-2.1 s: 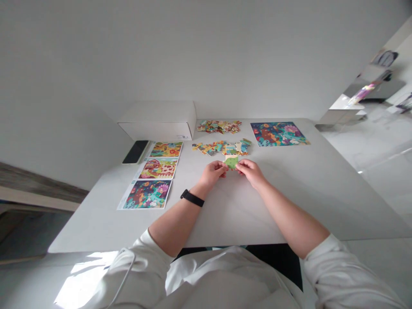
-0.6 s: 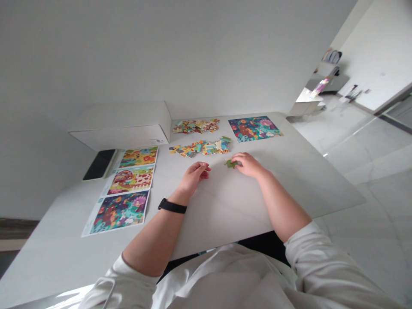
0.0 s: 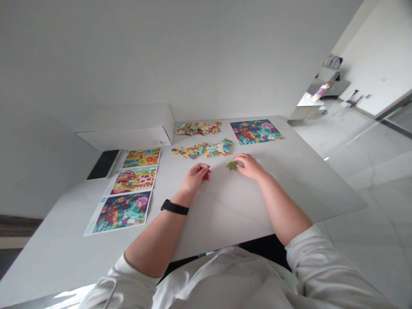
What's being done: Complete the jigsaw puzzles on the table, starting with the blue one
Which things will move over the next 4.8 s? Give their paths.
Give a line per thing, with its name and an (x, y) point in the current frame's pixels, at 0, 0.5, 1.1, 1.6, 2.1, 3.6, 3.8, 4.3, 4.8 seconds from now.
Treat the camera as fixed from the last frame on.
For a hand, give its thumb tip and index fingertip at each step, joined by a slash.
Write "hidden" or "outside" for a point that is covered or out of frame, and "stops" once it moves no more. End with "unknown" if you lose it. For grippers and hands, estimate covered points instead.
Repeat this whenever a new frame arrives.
teal and olive puzzle piece: (227, 142) (227, 142) (227, 142) (225, 142) (222, 142) (219, 171) (215, 166) stops
left hand: (211, 166)/(208, 169) (194, 158)/(196, 172) (197, 159)/(200, 168) (199, 158)/(202, 168) (201, 159)/(203, 169) (217, 174)/(211, 173) (214, 170)/(207, 172) (212, 166)/(210, 171) (210, 164)/(205, 170)
right hand: (238, 166)/(232, 163) (239, 154)/(240, 164) (233, 148)/(234, 143) (229, 143)/(228, 141) (224, 145)/(223, 143) (221, 165)/(223, 161) (222, 162)/(223, 160) (222, 161)/(225, 160) (219, 166)/(222, 163)

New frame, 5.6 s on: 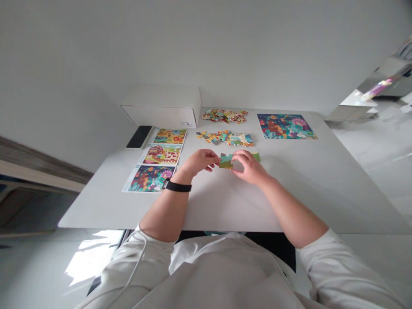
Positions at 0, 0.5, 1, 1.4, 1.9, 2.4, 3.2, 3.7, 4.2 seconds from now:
teal and olive puzzle piece: (227, 161) (222, 177) (222, 185) stops
light blue and green puzzle piece: hidden hidden hidden hidden (247, 139) (242, 143) (235, 149) (227, 153) (229, 154)
left hand: (223, 161)/(217, 162) (215, 157)/(211, 162) (217, 179)/(214, 172) (217, 179)/(215, 173) (220, 156)/(215, 166) (220, 152)/(214, 169) (226, 153)/(223, 157) (227, 160)/(222, 154) (229, 159)/(224, 153)
right hand: (233, 170)/(230, 162) (230, 182)/(224, 177) (229, 191)/(223, 185) (228, 191)/(224, 186) (243, 159)/(240, 156) (239, 144)/(236, 136) (233, 156)/(230, 139) (231, 160)/(234, 147) (234, 156)/(236, 161)

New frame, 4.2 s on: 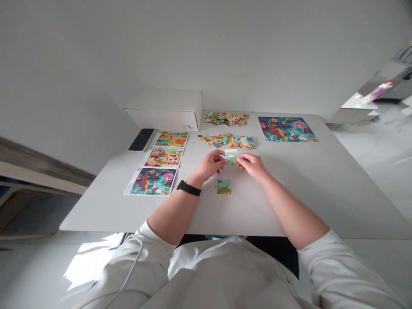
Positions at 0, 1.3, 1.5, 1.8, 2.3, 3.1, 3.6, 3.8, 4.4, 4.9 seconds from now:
light blue and green puzzle piece: (231, 157) (231, 158) (231, 159) (234, 156) (244, 160) (245, 160) (247, 160) (248, 159) (248, 157) (249, 156)
left hand: (231, 162)/(225, 156) (227, 165)/(229, 157) (226, 165)/(228, 159) (231, 162)/(232, 158) (240, 164)/(242, 160) (242, 163)/(245, 160) (244, 165)/(249, 162) (246, 167)/(249, 164) (246, 169)/(250, 165) (248, 167)/(252, 161)
right hand: (236, 159)/(237, 164) (251, 153)/(248, 156) (260, 156)/(256, 152) (255, 165)/(251, 159) (255, 164)/(251, 158) (254, 165)/(251, 158) (254, 165)/(251, 158) (255, 164)/(251, 158) (256, 163)/(251, 158) (258, 161)/(253, 156)

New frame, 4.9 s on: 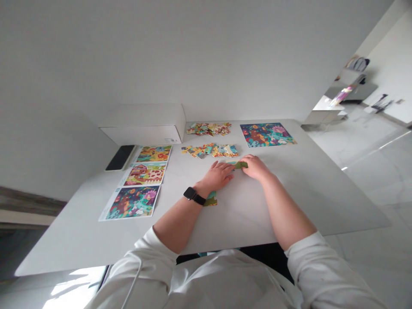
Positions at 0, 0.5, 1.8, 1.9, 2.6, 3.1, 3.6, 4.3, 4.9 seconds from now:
blue and cream puzzle piece: (233, 149) (233, 149) (233, 152) (233, 153) (218, 166) (216, 167) (218, 165) (211, 163) (216, 167)
left hand: (233, 176)/(237, 168) (203, 155)/(202, 159) (201, 164)/(196, 172) (200, 163)/(196, 171) (215, 171)/(211, 169) (213, 169)/(209, 166) (212, 172)/(208, 160) (208, 171)/(207, 161) (213, 173)/(213, 167)
right hand: (243, 168)/(238, 163) (243, 167)/(238, 163) (235, 153)/(237, 150) (234, 154)/(239, 151) (222, 168)/(227, 166) (219, 171)/(222, 170) (221, 169)/(225, 170) (246, 154)/(245, 154) (240, 170)/(236, 165)

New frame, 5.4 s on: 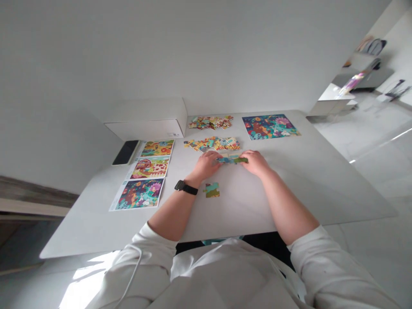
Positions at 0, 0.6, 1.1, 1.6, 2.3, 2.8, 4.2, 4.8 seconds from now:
cream, teal and red puzzle piece: hidden hidden hidden hidden hidden hidden (231, 141) (221, 150)
left hand: (220, 163)/(223, 158) (222, 165)/(225, 160) (221, 164)/(226, 160) (221, 165)/(226, 160) (223, 168)/(226, 164) (210, 156)/(211, 158) (208, 150)/(210, 156) (206, 150)/(207, 152)
right hand: (242, 163)/(238, 158) (241, 163)/(238, 159) (240, 162)/(237, 158) (233, 166)/(230, 160) (233, 167)/(229, 161) (235, 165)/(231, 161) (234, 141)/(238, 143) (226, 155)/(229, 156)

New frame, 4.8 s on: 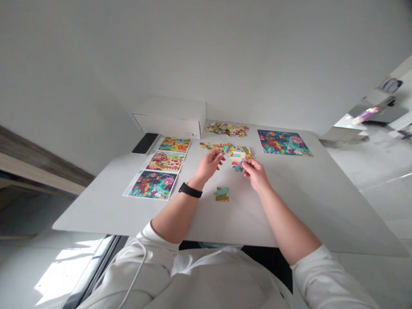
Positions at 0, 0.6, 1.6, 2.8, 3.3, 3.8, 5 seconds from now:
cream, teal and red puzzle piece: (238, 156) (231, 161) (232, 164) (228, 166) stops
left hand: (224, 154)/(223, 156) (232, 165)/(226, 163) (227, 169)/(229, 162) (225, 169)/(228, 167) (226, 169)/(229, 167) (226, 170)/(229, 167) (219, 160)/(219, 165)
right hand: (242, 162)/(244, 163) (236, 165)/(237, 166) (235, 167)/(237, 167) (238, 171)/(234, 169) stops

